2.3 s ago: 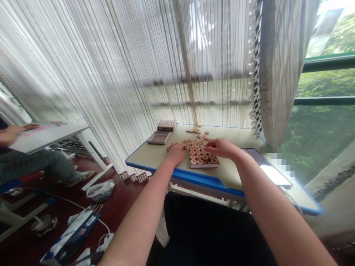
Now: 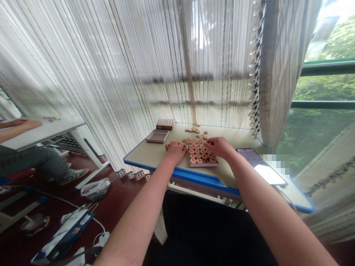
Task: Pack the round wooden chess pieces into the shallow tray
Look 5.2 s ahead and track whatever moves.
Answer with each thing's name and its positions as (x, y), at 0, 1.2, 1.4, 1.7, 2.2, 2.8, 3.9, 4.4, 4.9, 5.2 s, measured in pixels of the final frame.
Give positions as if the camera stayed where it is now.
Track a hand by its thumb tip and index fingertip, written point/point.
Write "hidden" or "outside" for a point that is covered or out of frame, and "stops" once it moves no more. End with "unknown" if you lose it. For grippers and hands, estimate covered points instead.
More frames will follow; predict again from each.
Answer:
left hand: (186, 149)/(185, 148) (189, 146)/(189, 145) (189, 146)/(189, 143) (188, 145)/(189, 144) (185, 141)/(185, 140) (186, 144)/(184, 143) (184, 144)/(184, 145) (185, 145)/(184, 146) stops
right hand: (204, 144)/(206, 146) (194, 147)/(192, 145) (192, 148)/(192, 144) (193, 147)/(191, 142) (198, 146)/(196, 140) (209, 162)/(205, 157) (208, 154)/(204, 153) (206, 154)/(203, 153) (204, 154)/(203, 153) (200, 153)/(199, 152)

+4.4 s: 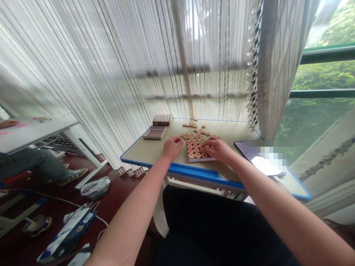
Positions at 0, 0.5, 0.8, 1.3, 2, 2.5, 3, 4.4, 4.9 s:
left hand: (182, 141)/(182, 142) (183, 141)/(183, 142) (184, 142)/(183, 140) (183, 142)/(183, 136) (190, 147)/(188, 148) (191, 148)/(189, 148) (190, 147)/(188, 146) (156, 116)/(159, 118) (154, 111)/(157, 119)
right hand: (205, 149)/(201, 148) (203, 149)/(202, 148) (199, 148)/(197, 147) (197, 147)/(198, 146) (215, 141)/(212, 140) (210, 148)/(207, 148) (212, 146)/(209, 147) (190, 127)/(186, 127) unknown

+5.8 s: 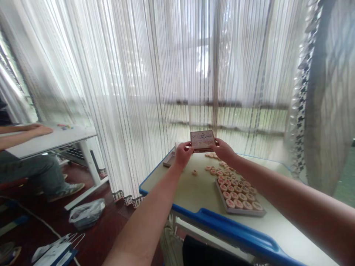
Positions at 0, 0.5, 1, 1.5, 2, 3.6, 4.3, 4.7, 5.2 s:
printed chess box lid: (202, 140) (251, 186) (249, 188) (245, 192) (242, 192) (237, 208) (241, 208) (260, 191) (268, 163)
left hand: (192, 146)/(192, 142) (248, 199)/(245, 188) (252, 206)/(248, 195) (246, 205)/(243, 197) (248, 208)/(237, 187) (238, 199)/(230, 191) (242, 202)/(243, 200) (259, 183)/(261, 183) (262, 159)/(263, 160)
right hand: (210, 144)/(209, 139) (270, 196)/(260, 182) (261, 197)/(257, 192) (259, 198)/(256, 190) (254, 201)/(252, 191) (257, 212)/(252, 194) (263, 214)/(257, 193) (294, 199)/(281, 199) (291, 165)/(290, 171)

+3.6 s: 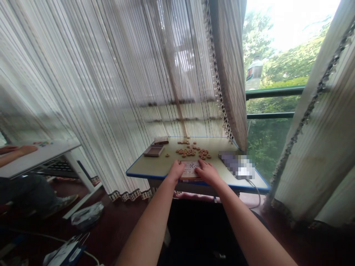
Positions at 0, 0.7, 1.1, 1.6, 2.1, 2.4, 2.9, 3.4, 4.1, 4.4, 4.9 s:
printed chess box lid: (190, 170) (192, 170) (201, 157) (214, 140) (216, 140) (218, 141) stops
left hand: (186, 163)/(184, 161) (189, 164)/(191, 163) (197, 151)/(200, 151) (209, 138)/(209, 138) (213, 140)/(213, 140) (215, 141)/(213, 142) (220, 146)/(216, 146) (220, 144)/(218, 143) (204, 139)/(204, 139) (175, 141)/(175, 140) (148, 148)/(140, 143)
right hand: (197, 168)/(199, 159) (199, 167)/(200, 158) (209, 154)/(208, 157) (222, 138)/(222, 141) (226, 143)/(223, 143) (226, 143)/(223, 144) (227, 142)/(225, 143) (226, 143)/(225, 144) (226, 144)/(224, 146) (215, 142)/(214, 143) (162, 152)/(162, 147)

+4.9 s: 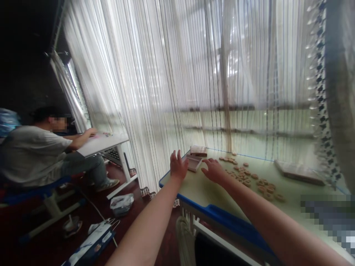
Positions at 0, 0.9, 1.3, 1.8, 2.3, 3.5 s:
empty shallow tray: (193, 163) (193, 164) (196, 170) (204, 177) (212, 185) (234, 197)
left hand: (186, 160)/(178, 151) (183, 163)/(182, 162) (186, 165)/(186, 165) (195, 171)/(199, 166) (211, 170)/(207, 172) (226, 163)/(225, 161)
right hand: (203, 168)/(202, 161) (202, 172)/(201, 168) (220, 179)/(219, 180) (232, 177)/(229, 174) (237, 173)/(233, 172) (242, 178)/(237, 179)

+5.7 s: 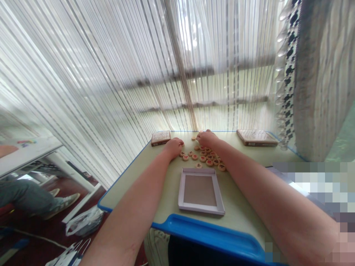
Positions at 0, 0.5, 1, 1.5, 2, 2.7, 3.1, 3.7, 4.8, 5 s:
left hand: (180, 144)/(183, 145) (180, 145)/(183, 145) (195, 151)/(194, 150) (189, 150)/(196, 150) (189, 149)/(190, 149) (187, 143)/(185, 147) (186, 142)/(186, 145) (181, 148)/(185, 147) stops

